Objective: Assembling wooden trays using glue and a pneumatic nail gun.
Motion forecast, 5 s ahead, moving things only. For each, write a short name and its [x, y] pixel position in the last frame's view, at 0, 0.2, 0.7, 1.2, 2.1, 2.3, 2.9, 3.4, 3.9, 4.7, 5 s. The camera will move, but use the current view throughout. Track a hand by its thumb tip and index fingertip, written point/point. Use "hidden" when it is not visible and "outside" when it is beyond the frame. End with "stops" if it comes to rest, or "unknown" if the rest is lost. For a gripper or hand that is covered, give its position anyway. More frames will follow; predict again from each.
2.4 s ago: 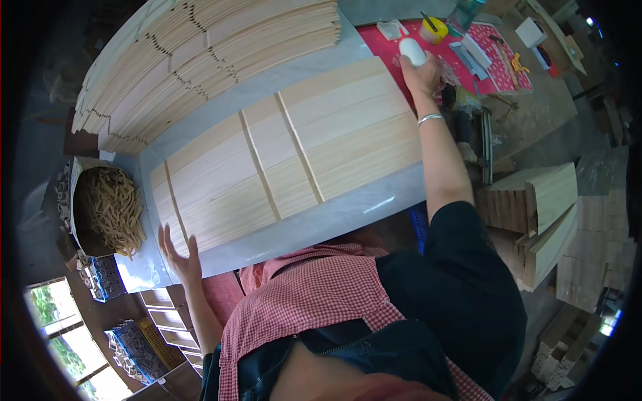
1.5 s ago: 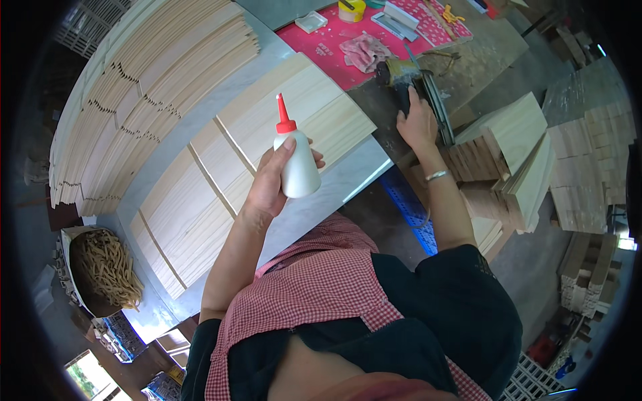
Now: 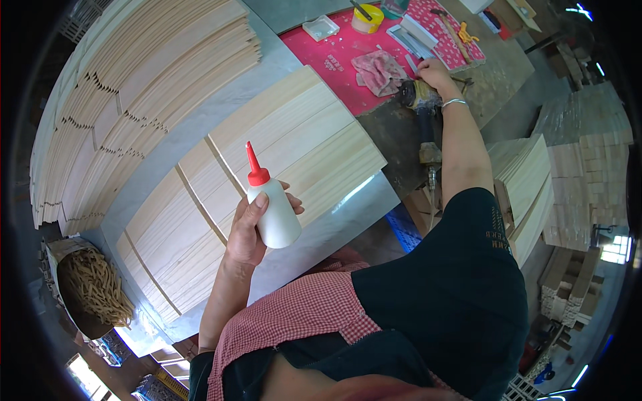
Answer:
white glue bottle with red nozzle: [272, 208] [268, 208] [272, 210] [298, 214] [285, 213] [286, 205] [377, 130] [383, 128] [255, 199] stops
pink cloth rag: [379, 72] [379, 72] [379, 72] [373, 71] [386, 53] [385, 60] stops
small gray strip of nails: [411, 64] [421, 38] hidden hidden hidden hidden hidden hidden hidden hidden hidden
left hand: [260, 193]/[286, 183] [257, 195]/[281, 184] [263, 195]/[287, 185] [309, 217]/[306, 192] [301, 217]/[284, 192] [297, 200]/[287, 181] [328, 189]/[306, 158] [318, 208]/[291, 169] [280, 208]/[265, 176] [279, 208]/[258, 174] [279, 208]/[257, 175]
right hand: [419, 72]/[421, 71] [428, 49]/[425, 44] [410, 90]/[422, 70] [372, 67]/[382, 55] [374, 56]/[386, 56] [384, 53]/[403, 44] [388, 145]/[396, 121] [402, 136]/[403, 119] [322, 178]/[314, 159] [363, 118]/[351, 101] [360, 119]/[347, 105]

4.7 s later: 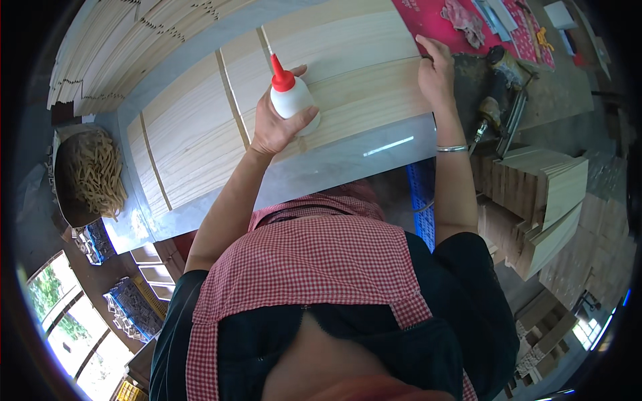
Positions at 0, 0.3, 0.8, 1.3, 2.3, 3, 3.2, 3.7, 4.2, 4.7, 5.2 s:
white glue bottle with red nozzle: [293, 101] [292, 103] [290, 99] [457, 46] [426, 12] [440, 32] [447, 42] [460, 68] [468, 91] [480, 127] [459, 53]
left hand: [314, 113]/[303, 74] [314, 113]/[301, 75] [312, 105]/[301, 71] [370, 77]/[354, 44] unknown
right hand: [425, 60]/[418, 39] [421, 61]/[412, 44] [399, 86]/[407, 70] [467, 67]/[474, 48] [437, 3]/[440, 16] [452, 22]/[454, 30] [459, 34]/[460, 42] [474, 59]/[474, 66] [482, 85]/[481, 92] [493, 120]/[492, 124] [466, 54]/[474, 58]

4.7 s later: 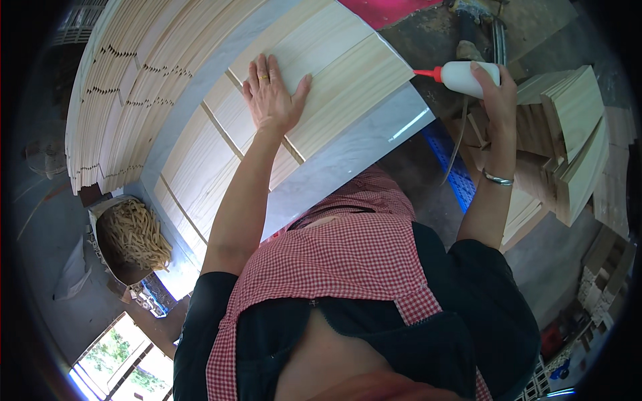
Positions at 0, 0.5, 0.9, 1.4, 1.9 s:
white glue bottle with red nozzle: [466, 77] [409, 12] outside [431, 30] [452, 62]
right hand: [475, 63]/[478, 69] [414, 10]/[429, 10] outside [443, 22]/[448, 27] [459, 53]/[470, 59]

